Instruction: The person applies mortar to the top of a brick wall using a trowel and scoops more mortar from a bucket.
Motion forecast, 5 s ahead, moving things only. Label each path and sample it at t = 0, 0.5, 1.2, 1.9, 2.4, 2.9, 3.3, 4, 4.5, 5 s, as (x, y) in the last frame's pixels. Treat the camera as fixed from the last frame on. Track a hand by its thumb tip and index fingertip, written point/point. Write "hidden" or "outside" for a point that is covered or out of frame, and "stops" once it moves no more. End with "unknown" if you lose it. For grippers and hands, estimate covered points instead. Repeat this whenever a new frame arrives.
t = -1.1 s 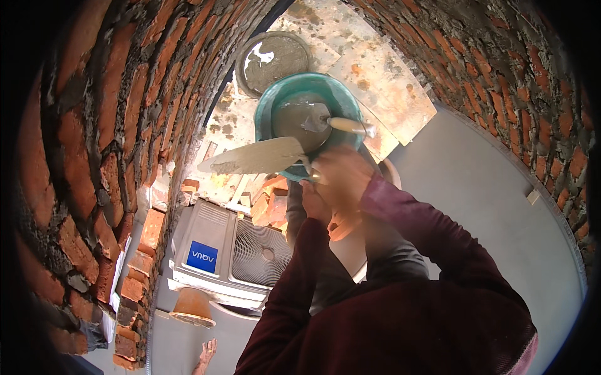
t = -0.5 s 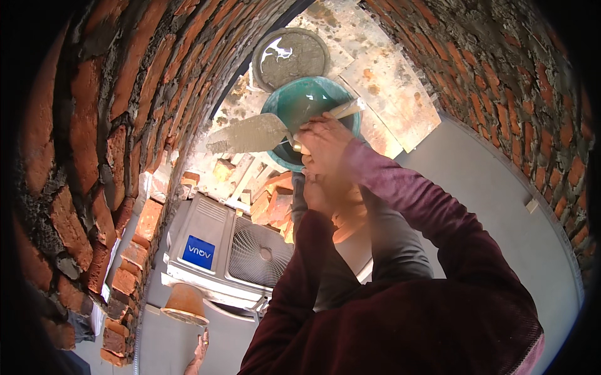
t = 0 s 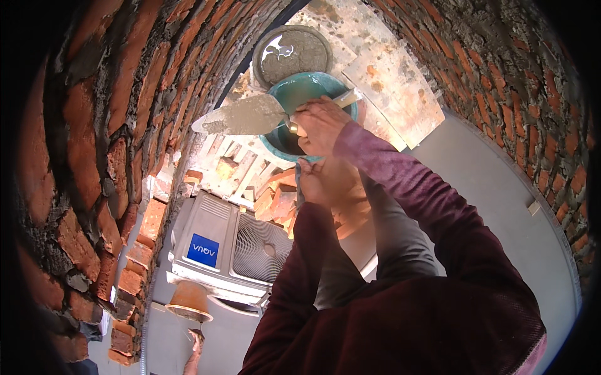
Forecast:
large pointed masonry trowel: (254, 115) (276, 125) (401, 101) (364, 79) (305, 80) (321, 53) (286, 73) (317, 61) (295, 68) (312, 34)
teal plastic bucket: (306, 112) (331, 107) (432, 110) (401, 93) stops
left hand: (298, 159)/(318, 161) (310, 161)/(321, 163) (325, 238)/(313, 227) (295, 184)/(286, 181) (284, 148)/(269, 133) (284, 209)/(281, 206) (313, 217)/(300, 206) (314, 221)/(304, 210) (314, 220)/(303, 210) (317, 215)/(305, 209)
right hand: (308, 135)/(305, 124) (325, 154)/(323, 141) (412, 144)/(411, 138) (398, 112)/(399, 97) (327, 90)/(322, 87) (353, 90)/(350, 71) (292, 84)/(289, 87) (337, 81)/(333, 69) (307, 71)/(301, 77) (335, 55)/(333, 46)

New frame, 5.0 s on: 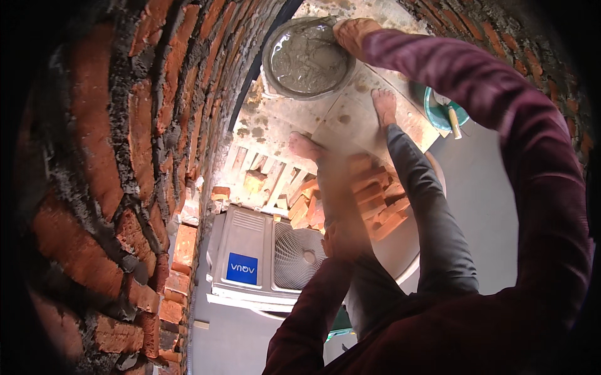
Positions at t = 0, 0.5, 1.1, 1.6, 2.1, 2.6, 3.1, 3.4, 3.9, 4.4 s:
large pointed masonry trowel: (322, 28) (308, 73) (323, 62) (329, 72) (325, 64) (317, 71) (330, 81) (326, 72) (333, 79) (327, 81)
right hand: (354, 50)/(349, 39) (318, 76)/(317, 79) (360, 96)/(348, 79) (352, 86)/(352, 80) (341, 82)/(335, 74) (350, 72)/(348, 83) (355, 105)/(339, 91) (348, 92)/(347, 84) (352, 101)/(352, 94) (343, 104)/(345, 98)

